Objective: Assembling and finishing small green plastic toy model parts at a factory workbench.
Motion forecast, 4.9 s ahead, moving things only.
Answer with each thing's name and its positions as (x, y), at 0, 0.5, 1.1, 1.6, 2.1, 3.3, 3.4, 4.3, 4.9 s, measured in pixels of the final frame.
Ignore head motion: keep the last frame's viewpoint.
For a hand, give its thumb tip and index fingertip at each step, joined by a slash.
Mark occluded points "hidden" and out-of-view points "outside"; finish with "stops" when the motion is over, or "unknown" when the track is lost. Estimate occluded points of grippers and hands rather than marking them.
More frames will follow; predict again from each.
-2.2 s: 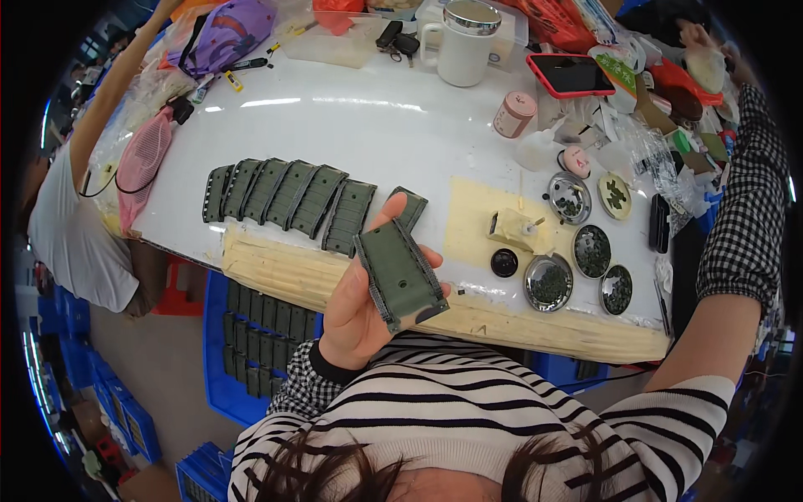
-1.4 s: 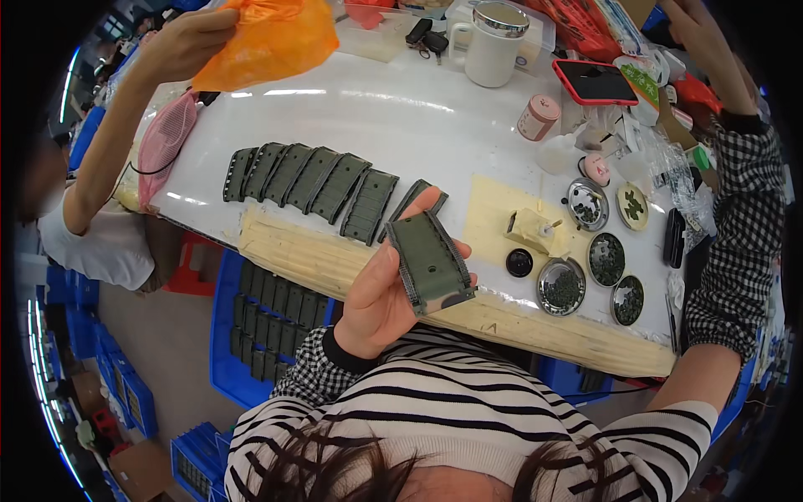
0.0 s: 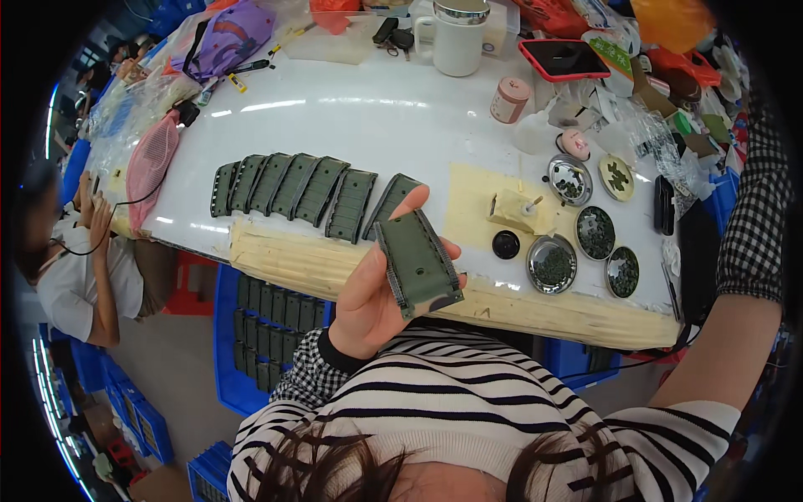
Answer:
green camouflage toy tank hull: (418, 262) (450, 237) (451, 211) (472, 224) (495, 274) (480, 274) (479, 273) (483, 276) (482, 279)
metal tweezers: hidden hidden (726, 372) (549, 366) (578, 341) (601, 221) (620, 237) (559, 312) (570, 318)
left hand: (364, 244)/(421, 194) (413, 216)/(431, 180) (402, 195)/(461, 196) (433, 204)/(487, 211) (465, 281)/(488, 212) (481, 290)/(494, 255) (480, 291)/(492, 253) (480, 295)/(492, 261) (480, 298)/(492, 264)

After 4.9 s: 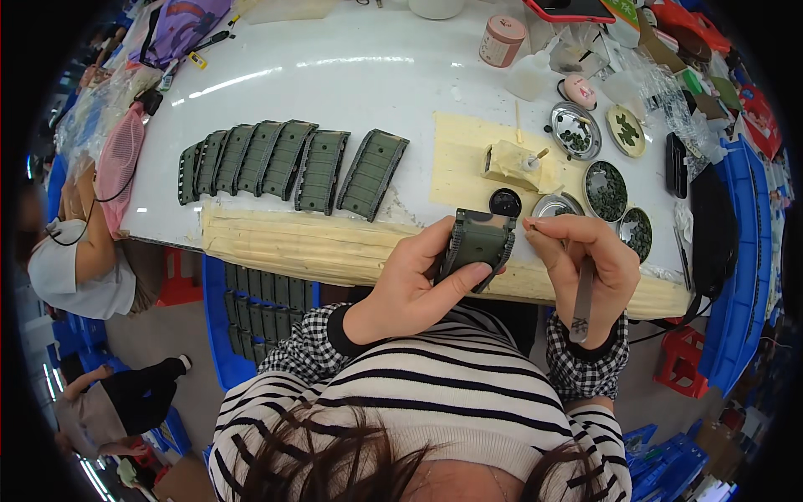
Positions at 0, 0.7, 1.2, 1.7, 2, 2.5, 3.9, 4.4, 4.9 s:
green camouflage toy tank hull: (479, 247) (483, 248) (488, 253) (486, 257) (484, 257) (481, 265) (466, 271) (461, 262) (481, 262)
metal tweezers: (583, 295) (522, 311) (539, 317) (556, 310) (538, 324) (580, 304) (589, 293) (641, 284) (652, 234)
left hand: (478, 270)/(491, 230) (475, 271)/(486, 234) (487, 277)/(497, 235) (491, 279)/(503, 238) (484, 279)/(495, 237) (484, 274)/(502, 241) (467, 271)/(497, 245) (463, 270)/(485, 233) (486, 273)/(502, 233)
right hand: (534, 242)/(541, 221) (530, 246)/(530, 220) (521, 245)/(529, 226) (525, 249)/(533, 226) (523, 247)/(527, 227) (535, 251)/(542, 225) (542, 284)/(552, 253) (614, 284)/(613, 252) (639, 232)/(644, 230)

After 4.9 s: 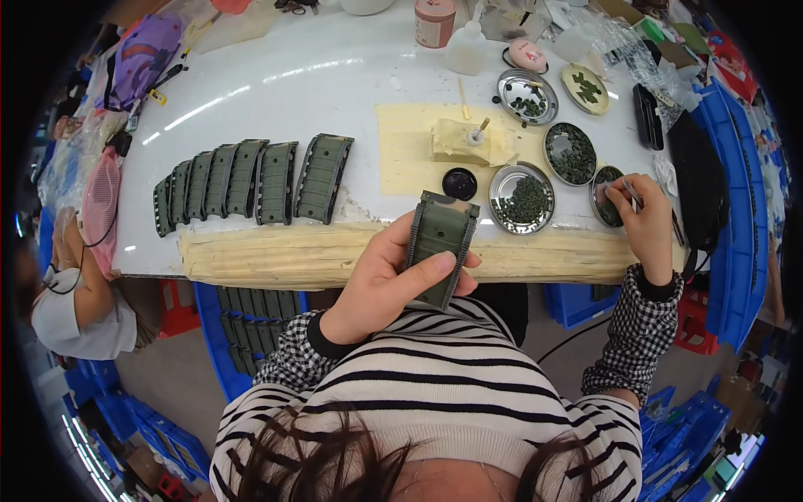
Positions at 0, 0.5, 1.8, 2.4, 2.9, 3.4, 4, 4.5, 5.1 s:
green camouflage toy tank hull: (439, 247) (437, 244) (403, 237) (417, 226) (426, 230) (430, 231) (439, 233) (432, 223) (417, 238)
metal tweezers: (631, 192) (643, 196) (506, 292) (498, 293) (471, 289) (477, 298) (477, 297) (564, 252) (523, 152)
left hand: (444, 258)/(459, 214) (444, 260)/(454, 218) (402, 231)/(422, 246) (421, 240)/(368, 158) (425, 252)/(414, 168) (425, 257)/(413, 174) (432, 258)/(427, 179) (434, 244)/(427, 177) (398, 211)/(431, 185)
right hand: (617, 192)/(622, 189) (622, 186)/(628, 188) (433, 251)/(425, 237) (455, 222)/(455, 204) (446, 220)/(440, 197) (461, 232)/(439, 199) (476, 233)/(452, 198) (503, 192)/(506, 158) (500, 132)/(497, 116)

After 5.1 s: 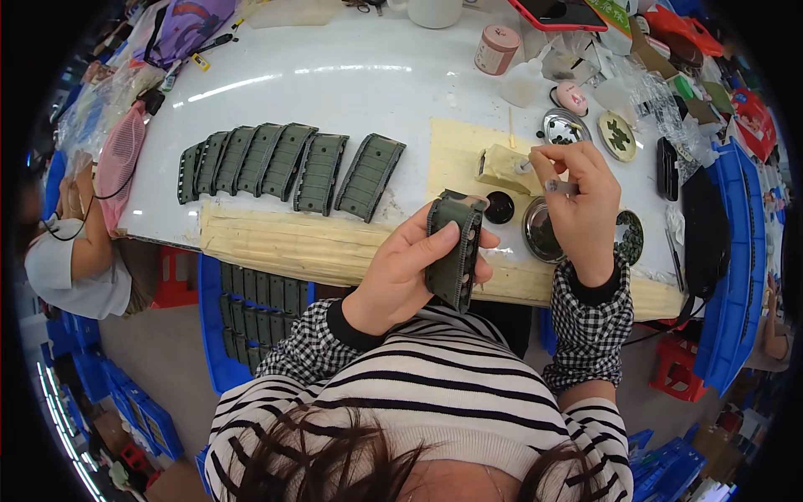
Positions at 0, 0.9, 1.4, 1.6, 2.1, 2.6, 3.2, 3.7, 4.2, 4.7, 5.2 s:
green camouflage toy tank hull: (455, 250) (459, 265) (459, 239) (457, 242) (457, 248) (453, 245) (454, 245) (465, 237) (459, 240) (443, 216) (405, 187)
metal tweezers: (561, 187) (613, 244) (567, 218) (617, 271) (597, 253) (624, 231) (597, 238) (555, 194) (602, 219) (618, 307) (610, 334)
thin wooden glue stick: (529, 162) (528, 202) (541, 163) (554, 194) (516, 212) (550, 187) (516, 205) (529, 162) (526, 155) stops
left hand: (444, 222)/(473, 203) (450, 228)/(492, 215) (450, 224)/(463, 180) (466, 256)/(456, 183) (475, 268)/(462, 186) (470, 264)/(454, 184) (471, 264)/(454, 182) (440, 240)/(469, 208) (428, 223)/(479, 211) (446, 238)/(428, 193) (423, 197)/(383, 165)
right hand: (544, 165)/(543, 150) (553, 192)/(537, 186) (555, 165)/(559, 155) (563, 191)/(563, 181) (539, 203)/(523, 196) (565, 183)/(550, 177) (531, 194)/(519, 193) (538, 159)/(543, 151) (565, 179)/(573, 152) (590, 247)/(586, 234) (584, 283)/(578, 272)

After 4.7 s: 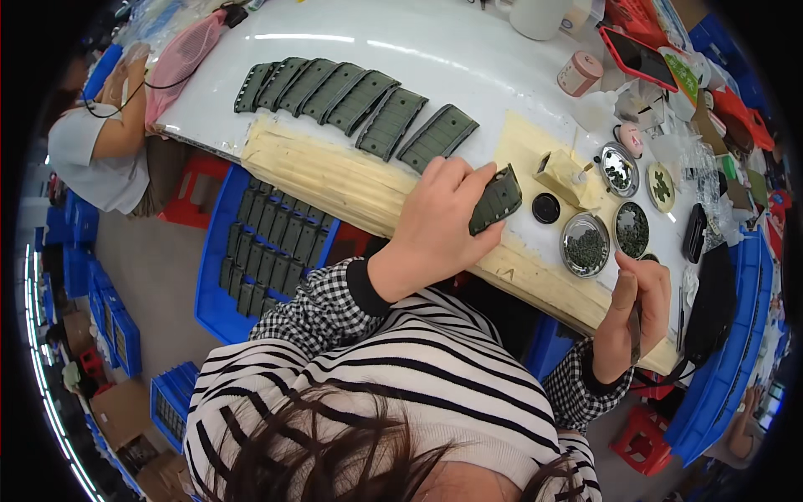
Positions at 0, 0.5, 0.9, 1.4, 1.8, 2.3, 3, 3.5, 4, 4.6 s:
green camouflage toy tank hull: (496, 200) (467, 166) (474, 157) (228, 287) (259, 311) (251, 319) (218, 307) (224, 300) stops
green toy tank hull: (438, 137) (438, 137) (444, 126) hidden hidden hidden hidden hidden (210, 304) (210, 304)
green toy tank hull: (391, 123) (391, 123) (391, 113) (320, 218) (293, 267) (275, 303) stops
metal tweezers: (635, 329) (619, 355) (609, 375) (549, 388) (480, 365) (469, 345) (452, 354) (425, 368) stops
left hand: (492, 222)/(490, 173) (481, 178)/(456, 134) (475, 173)/(461, 127) (241, 293)/(215, 275) (272, 314)/(254, 307) (256, 319)/(250, 322) (222, 316)/(209, 305) (232, 310)/(218, 299) (239, 303)/(226, 301) (234, 307)/(219, 300)
right hand: (623, 267)/(623, 253) (607, 300)/(606, 287) (598, 321)/(599, 311) (507, 330)/(506, 313) (442, 316)/(432, 307) (438, 305)/(425, 300) (425, 318)/(412, 312) (403, 329)/(393, 322) stops

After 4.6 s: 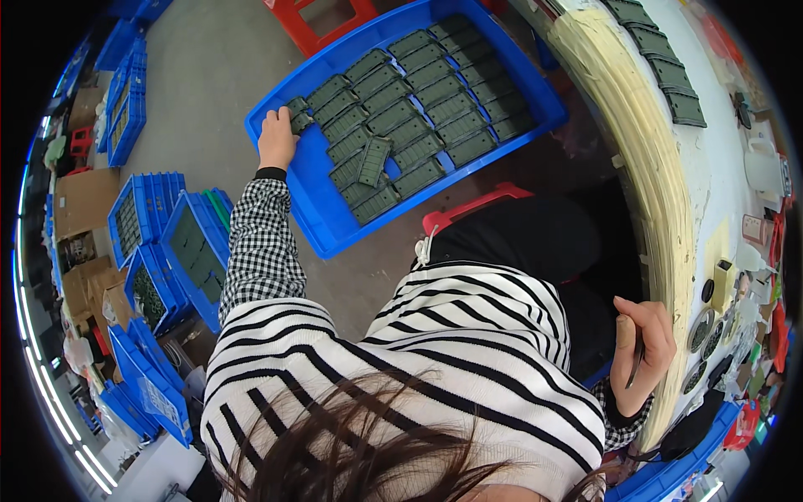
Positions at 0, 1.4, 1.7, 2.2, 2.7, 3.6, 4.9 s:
bunch of three green toy tank hulls: (670, 75) (670, 75) (672, 69) (699, 97) (319, 180) (329, 180) (318, 179)
metal tweezers: (635, 359) (641, 351) (639, 373) (645, 371) (631, 360) (624, 367) (625, 363)
left hand: (299, 136)/(288, 118) (519, 54)/(493, 7) (681, 118)/(674, 73) (677, 128)/(714, 52) (327, 205)/(318, 158) (337, 211)/(335, 167) (365, 184)/(342, 156)
right hand: (620, 314)/(622, 301) (625, 315)/(630, 305) (631, 336)/(637, 327) (635, 336)/(639, 328) (612, 323)/(614, 313) (608, 329)/(608, 320) (606, 327)/(608, 317)

